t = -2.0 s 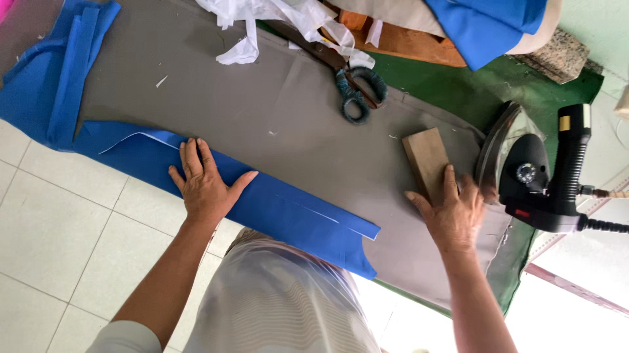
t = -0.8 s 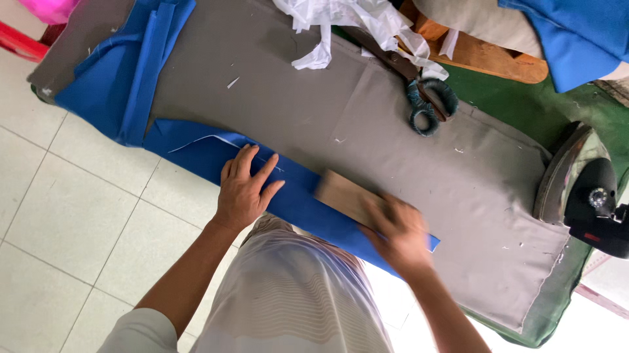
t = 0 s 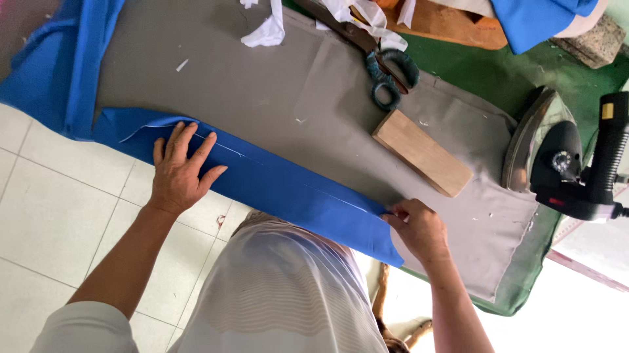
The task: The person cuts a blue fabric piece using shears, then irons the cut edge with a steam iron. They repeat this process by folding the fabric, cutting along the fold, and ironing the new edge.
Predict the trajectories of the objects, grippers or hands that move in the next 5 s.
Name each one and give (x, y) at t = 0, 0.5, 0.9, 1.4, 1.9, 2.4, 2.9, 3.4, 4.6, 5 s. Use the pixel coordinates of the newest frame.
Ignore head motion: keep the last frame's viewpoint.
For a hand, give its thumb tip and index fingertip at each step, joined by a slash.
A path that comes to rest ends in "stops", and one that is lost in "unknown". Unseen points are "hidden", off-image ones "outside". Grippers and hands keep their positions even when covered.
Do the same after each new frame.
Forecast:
wooden block: (423, 153) (423, 153) (418, 146) (471, 247) stops
blue fabric piece with folded edge: (260, 183) (344, 214) (345, 213) (345, 213) (372, 217) (353, 210) (348, 203) (349, 206) (336, 212) (336, 212)
left hand: (226, 165)/(215, 133) (299, 205)/(289, 169) (306, 208)/(300, 175) (297, 207)/(295, 182) (215, 137)/(229, 155) (221, 127)/(216, 129) (219, 126)/(213, 130) (230, 161)/(233, 144) (292, 162)/(235, 131) (292, 159)/(229, 130)
right hand: (385, 216)/(394, 211) (473, 236)/(476, 239) (408, 170)/(438, 134) (445, 259)/(471, 222) (300, 217)/(309, 175) (267, 197)/(264, 159) (243, 182)/(233, 148) (238, 171)/(236, 150) (353, 232)/(391, 205) (589, 143)/(622, 151)

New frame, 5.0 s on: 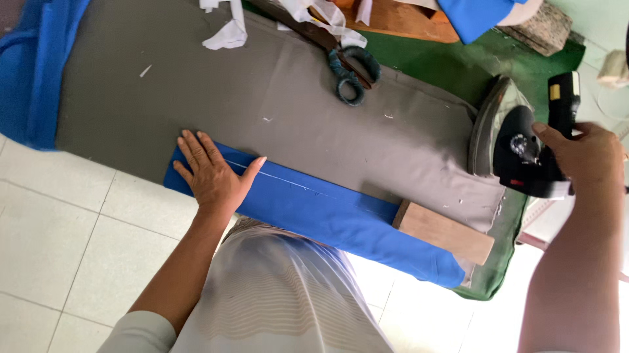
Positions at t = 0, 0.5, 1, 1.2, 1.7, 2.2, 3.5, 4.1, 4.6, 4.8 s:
steam iron: (521, 142) (438, 161) (351, 187) (333, 179) (263, 160) (240, 150) (307, 181) (366, 195) (360, 193) (356, 198)
left hand: (262, 160)/(197, 135) (261, 161)/(196, 135) (258, 163)/(199, 135) (245, 163)/(201, 136) (213, 164)/(189, 141) (199, 169)/(170, 146) (222, 169)/(204, 137) stops
right hand: (539, 126)/(569, 131) (440, 151)/(455, 166) (324, 192)/(355, 188) (299, 181)/(331, 179) (207, 152)/(248, 150) (173, 143)/(221, 141) (262, 184)/(302, 183) (350, 198)/(377, 198) (339, 200)/(367, 194) (339, 209)/(364, 201)

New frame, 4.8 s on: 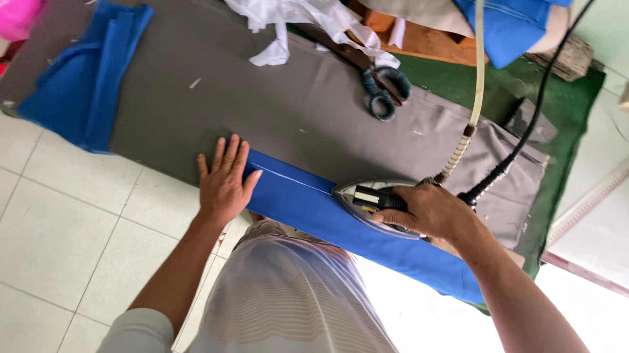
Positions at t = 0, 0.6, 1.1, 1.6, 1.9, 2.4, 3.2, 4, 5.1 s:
wooden block: (467, 251) (467, 251) (467, 251) (467, 251) (467, 251) (467, 251) (257, 154) (366, 126) (366, 126)
blue fabric piece with folded edge: (344, 224) (344, 224) (344, 224) (344, 224) (344, 224) (344, 224) (344, 224) (336, 216) (228, 166)
steam iron: (385, 208) (324, 186) (248, 164) (388, 193) (499, 159) (514, 161) stops
left hand: (259, 173)/(246, 144) (256, 171)/(242, 142) (217, 161)/(200, 132) (265, 175)/(254, 148) (266, 174)/(255, 147) (266, 173)/(254, 146) (184, 141)/(181, 115) (246, 157)/(246, 134) (174, 117)/(179, 96)
right hand: (374, 216)/(396, 210) (298, 186)/(329, 186) (199, 155)/(246, 164) (376, 175)/(400, 188) (530, 120)/(514, 151) (483, 232)/(501, 204) (244, 176)/(254, 141) (364, 169)/(368, 160) (334, 186)/(328, 170)

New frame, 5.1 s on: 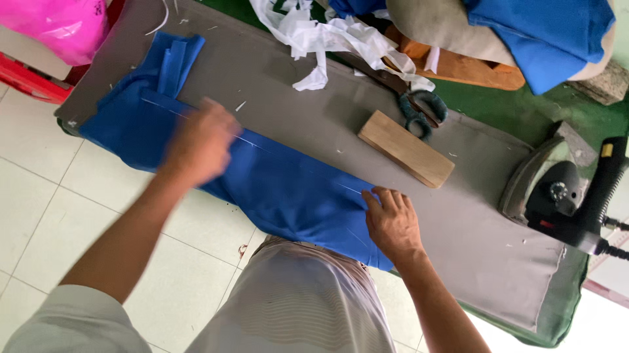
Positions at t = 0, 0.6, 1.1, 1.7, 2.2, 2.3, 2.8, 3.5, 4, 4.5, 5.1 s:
blue fabric piece with folded edge: (270, 186) (262, 185) (194, 154) (195, 137) (210, 158) (210, 158) (203, 146) (197, 142) (195, 139) stops
large tailor's shears: (407, 94) (407, 94) (407, 94) (398, 94) (404, 94) (414, 117) (396, 244) (349, 235) (346, 236) (343, 231) (329, 218)
left hand: (222, 140)/(228, 121) (229, 133)/(227, 130) (183, 71)/(169, 63) (320, 203)/(307, 182) (352, 243)/(322, 206) (340, 229)/(323, 208) (322, 215)/(323, 214) (319, 214)/(322, 212) stops
right hand: (370, 207)/(366, 192) (380, 191)/(383, 186) (317, 218)/(329, 231) (413, 127)/(407, 94) (408, 136)/(420, 110) (419, 149)/(428, 145) (428, 299)/(416, 268) (366, 287)/(370, 280) (357, 284)/(362, 279) (358, 279)/(359, 274) (342, 266)/(342, 260)

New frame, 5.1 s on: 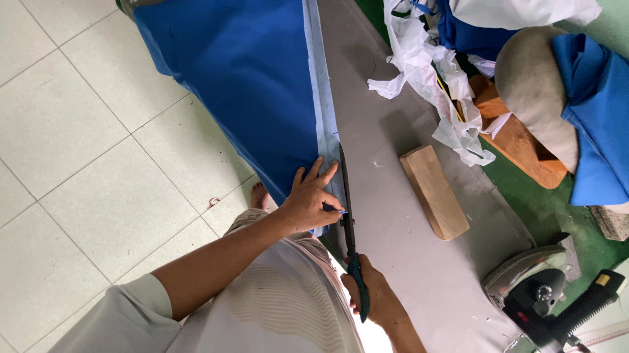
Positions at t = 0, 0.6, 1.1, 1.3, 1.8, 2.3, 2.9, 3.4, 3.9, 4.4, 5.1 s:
blue fabric piece with folded edge: (258, 83) (259, 83) (258, 80) (258, 79) (258, 72) (258, 72) (246, 69) (282, 83) (280, 87) (284, 94) (414, 251)
large tailor's shears: (349, 224) (349, 211) (349, 204) (363, 201) (472, 160) (481, 161) (489, 166) stops
left hand: (338, 214)/(343, 213) (338, 214)/(342, 215) (337, 214)/(342, 216) (339, 218)/(339, 215) (350, 148)/(354, 147) (362, 115)/(402, 101) (320, 165)/(328, 154) (333, 156)/(356, 146) (357, 153)/(353, 151) (342, 165)/(334, 178) (375, 222)/(352, 205)
right hand: (345, 275)/(343, 268) (343, 261)/(343, 257) (345, 252)/(344, 251) (355, 251)/(354, 244) (468, 208)/(490, 193) (482, 209)/(498, 173) (321, 242)/(338, 237) (387, 250)/(396, 242) (377, 235)/(386, 228) (386, 167)/(352, 177) (482, 249)/(466, 241)

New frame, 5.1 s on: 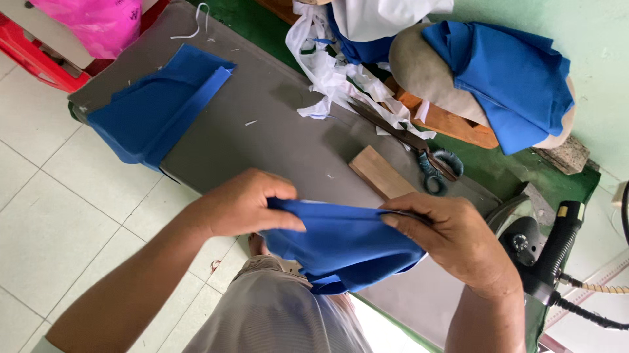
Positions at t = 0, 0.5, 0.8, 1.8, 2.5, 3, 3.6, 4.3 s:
blue fabric piece with folded edge: (344, 240) (141, 236) (260, 227) (249, 187) stops
large tailor's shears: (422, 147) (422, 147) (422, 147) (415, 150) (328, 241) (309, 215) (307, 208) (301, 196)
right hand: (389, 219)/(379, 217) (256, 332)/(258, 333) (317, 262)/(339, 279) (437, 183)/(437, 153) (340, 293)/(344, 296) (320, 267)/(327, 266) (317, 257)/(325, 255) (310, 244)/(317, 243)

